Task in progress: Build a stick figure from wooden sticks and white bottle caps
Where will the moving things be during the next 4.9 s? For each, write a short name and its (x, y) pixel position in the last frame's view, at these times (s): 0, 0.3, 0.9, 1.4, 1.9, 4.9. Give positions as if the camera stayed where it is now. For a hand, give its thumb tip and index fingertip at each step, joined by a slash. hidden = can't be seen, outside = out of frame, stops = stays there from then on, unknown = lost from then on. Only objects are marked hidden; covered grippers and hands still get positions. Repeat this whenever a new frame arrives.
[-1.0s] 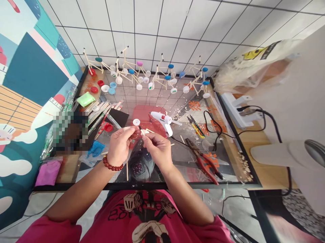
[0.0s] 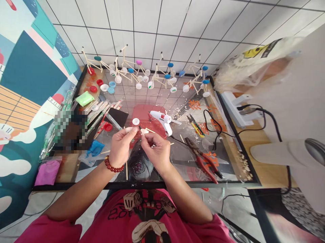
left hand: (139, 129)/(138, 129) (140, 130)/(139, 129) (138, 132)/(140, 125) (140, 135)/(140, 122) (140, 134)/(137, 129) (102, 130)/(102, 128)
right hand: (143, 138)/(141, 140) (142, 139)/(140, 139) (143, 137)/(139, 140) (145, 135)/(142, 143) (151, 131)/(147, 131) (172, 173)/(170, 173)

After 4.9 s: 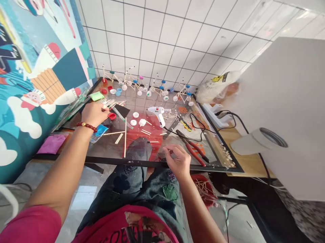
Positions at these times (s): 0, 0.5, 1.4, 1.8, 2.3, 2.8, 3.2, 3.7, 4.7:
white bottle cap with attached wooden stick: (143, 122) (143, 122) (144, 117) (148, 120) (144, 117) (141, 115) (142, 116) (144, 120) (137, 111)
left hand: (111, 112)/(110, 112) (126, 115)/(122, 114) (147, 120)/(145, 117) (152, 125)/(150, 116) (146, 116)/(145, 114) (142, 115)/(142, 112) (143, 116)/(141, 115) (146, 121)/(145, 118) (140, 114)/(139, 111)
right hand: (166, 148)/(164, 150) (165, 148)/(164, 152) (161, 126)/(161, 121) (158, 125)/(155, 124) (155, 129)/(152, 128) (153, 131)/(149, 131) (154, 129)/(151, 129) stops

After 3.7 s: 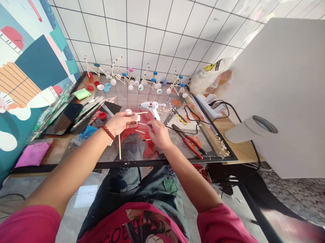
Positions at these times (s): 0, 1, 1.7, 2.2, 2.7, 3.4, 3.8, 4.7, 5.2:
white bottle cap with attached wooden stick: (137, 117) (128, 109) (127, 106) (126, 106) (127, 107) (127, 107) (124, 105) stops
left hand: (139, 118)/(137, 115) (132, 112)/(130, 108) (130, 107)/(128, 105) (130, 106)/(126, 106) (131, 107)/(127, 107) (131, 107)/(127, 107) (128, 106)/(123, 104) (125, 103)/(123, 103) (125, 103)/(124, 104)
right hand: (149, 126)/(145, 126) (148, 126)/(147, 127) (154, 114)/(154, 108) (150, 118)/(150, 111) (150, 118)/(149, 109) (150, 119)/(150, 109) (154, 116)/(155, 110) unknown

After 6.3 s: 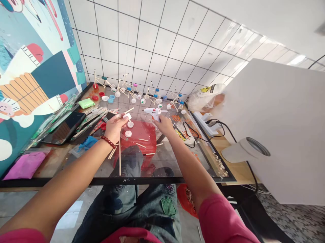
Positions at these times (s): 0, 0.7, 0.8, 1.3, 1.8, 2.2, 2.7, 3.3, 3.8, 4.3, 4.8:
white bottle cap with attached wooden stick: (127, 116) (135, 120) (135, 121) (140, 125) (142, 127) (138, 121) (134, 118) (141, 124) (142, 125) stops
short wooden stick: (144, 140) (144, 139) (147, 132) (146, 132) (145, 132) (147, 134) (144, 136) (149, 131) (147, 132) stops
left hand: (130, 118)/(126, 115) (136, 122)/(133, 119) (138, 123)/(135, 120) (143, 127)/(140, 123) (145, 129)/(141, 125) (139, 122)/(136, 121) (133, 117)/(134, 118) (143, 126)/(139, 121) (144, 127)/(140, 122) stops
right hand: (153, 121)/(156, 122) (146, 138)/(145, 139) (150, 133)/(147, 134) (149, 132)/(146, 132) (148, 132)/(146, 131) (150, 133)/(147, 134) (146, 136)/(144, 137) (152, 131)/(150, 131) (148, 131)/(147, 133) stops

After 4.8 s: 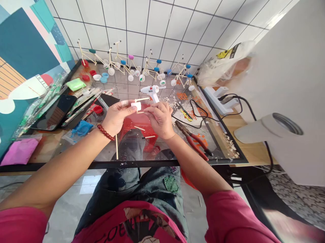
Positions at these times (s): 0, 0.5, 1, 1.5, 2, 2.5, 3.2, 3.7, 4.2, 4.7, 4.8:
white bottle cap with attached wooden stick: (137, 106) (137, 106) (138, 110) (138, 111) (138, 111) (138, 111) (137, 113) (137, 113) (136, 102) (134, 102) (132, 101)
short wooden stick: (143, 113) (143, 112) (143, 116) (143, 117) (144, 116) (143, 116) (143, 119) (143, 118) (145, 116) (161, 125) (161, 125)
left hand: (139, 108)/(135, 103) (139, 108)/(135, 102) (142, 112)/(138, 105) (142, 114)/(139, 108) (141, 112)/(137, 108) (140, 113)/(137, 109) (140, 114)/(137, 111) (140, 115)/(136, 111) (137, 104)/(132, 101) (135, 103)/(131, 102) (134, 102)/(129, 102)
right hand: (145, 111)/(142, 112) (146, 111)/(143, 111) (143, 115)/(143, 115) (143, 117)/(143, 117) (143, 117)/(142, 116) (143, 117)/(142, 117) (143, 118)/(141, 119) (143, 117)/(143, 117) (141, 116)/(140, 118) (171, 99)/(167, 103) (184, 96)/(179, 100)

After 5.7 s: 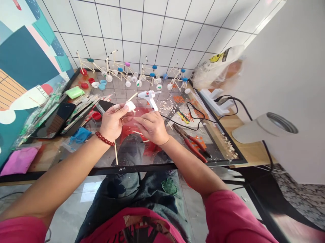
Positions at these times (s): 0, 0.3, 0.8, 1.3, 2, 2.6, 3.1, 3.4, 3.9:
white bottle cap with attached wooden stick: (131, 106) (135, 109) (131, 106) (136, 110) (135, 108) (132, 106) (134, 107) (136, 109) (132, 107)
left hand: (131, 107)/(126, 106) (135, 111)/(131, 109) (131, 107)/(128, 107) (136, 112)/(132, 109) (135, 109)/(130, 107) (131, 107)/(128, 107) (135, 109)/(129, 107) (138, 112)/(132, 109) (134, 109)/(129, 107)
right hand: (136, 123)/(132, 119) (137, 121)/(134, 121) (142, 120)/(146, 120) (139, 121)/(137, 121) (139, 122)/(135, 121) (142, 122)/(145, 122) (140, 122)/(137, 119) (139, 122)/(137, 120) (143, 125)/(145, 125)

